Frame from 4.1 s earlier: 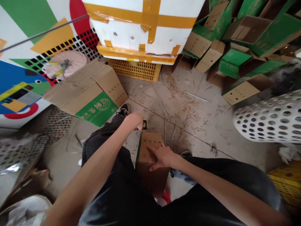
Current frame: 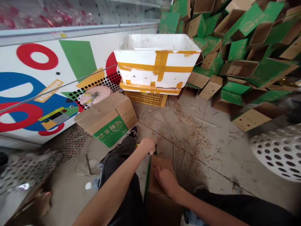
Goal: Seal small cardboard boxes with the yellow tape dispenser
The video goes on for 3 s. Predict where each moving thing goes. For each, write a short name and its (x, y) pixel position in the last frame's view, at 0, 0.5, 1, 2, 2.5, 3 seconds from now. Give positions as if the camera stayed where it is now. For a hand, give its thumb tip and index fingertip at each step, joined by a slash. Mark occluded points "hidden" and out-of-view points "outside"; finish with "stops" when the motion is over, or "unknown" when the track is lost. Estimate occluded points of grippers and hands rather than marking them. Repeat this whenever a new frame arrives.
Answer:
small brown and green cardboard box: (162, 188) (162, 191) (161, 194) (169, 192) stops

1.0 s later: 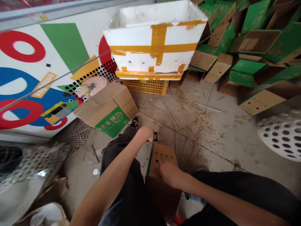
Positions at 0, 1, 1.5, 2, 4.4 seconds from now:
right hand: (161, 170)/(161, 171) (184, 135)/(190, 141) (192, 133)/(199, 139) (188, 130)/(195, 137) (161, 205)/(160, 168)

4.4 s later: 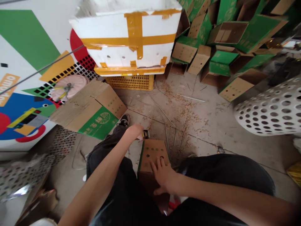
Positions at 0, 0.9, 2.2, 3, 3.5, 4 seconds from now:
right hand: (155, 194)/(152, 161) (157, 166)/(158, 157) (156, 173)/(158, 166) (153, 175)/(156, 166) (150, 177)/(155, 166) (152, 175)/(154, 170)

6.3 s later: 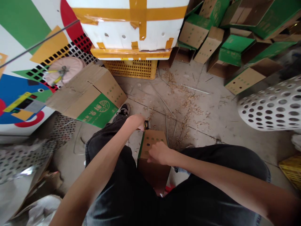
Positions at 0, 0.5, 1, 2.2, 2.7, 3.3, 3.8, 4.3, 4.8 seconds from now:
small brown and green cardboard box: (154, 159) (153, 159) (153, 158) (152, 158) (153, 157) (156, 152) (157, 147) (157, 146) (162, 134)
yellow and black tape dispenser: hidden hidden (145, 124) (144, 124) (144, 125) (144, 122) (142, 125) (142, 124) (130, 111)
right hand: (148, 162)/(154, 157) (149, 163)/(154, 155) (150, 158)/(155, 154) (150, 162)/(150, 144) (149, 156)/(151, 143) (159, 136)/(157, 127) (147, 173)/(148, 172) (149, 168)/(146, 168) (152, 146)/(145, 139)

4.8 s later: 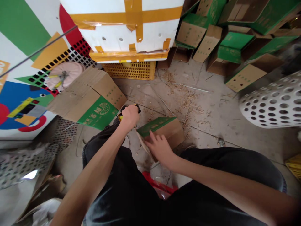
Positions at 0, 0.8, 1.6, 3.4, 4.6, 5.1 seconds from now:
small brown and green cardboard box: (161, 135) (168, 135) (166, 137) (162, 161) (164, 162) (164, 163)
yellow and black tape dispenser: (129, 112) (132, 113) (133, 115) (139, 118) (141, 120) (141, 129)
left hand: (136, 115)/(134, 112) (139, 116)/(137, 114) (141, 118)/(138, 115) (142, 122)/(139, 118) (144, 125)/(141, 120) (142, 134)/(142, 127)
right hand: (152, 147)/(145, 141) (162, 131)/(173, 124) (158, 133)/(171, 131) (161, 164)/(155, 144) (164, 171)/(154, 148) (165, 172)/(154, 150)

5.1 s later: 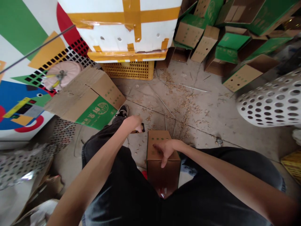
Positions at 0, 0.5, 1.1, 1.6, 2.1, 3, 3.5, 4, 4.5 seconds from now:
small brown and green cardboard box: (163, 161) (163, 162) (163, 161) (163, 160) (163, 160) (163, 143) stops
left hand: (141, 133)/(141, 126) (142, 133)/(142, 127) (142, 131)/(139, 126) (144, 130)/(141, 126) (144, 127)/(139, 125) stops
right hand: (164, 171)/(153, 149) (163, 172)/(155, 152) (164, 165)/(154, 146) (162, 162)/(155, 144) (161, 160)/(155, 143) (164, 134)/(160, 127) (161, 145)/(158, 137) (163, 146)/(162, 139) (163, 146)/(161, 148)

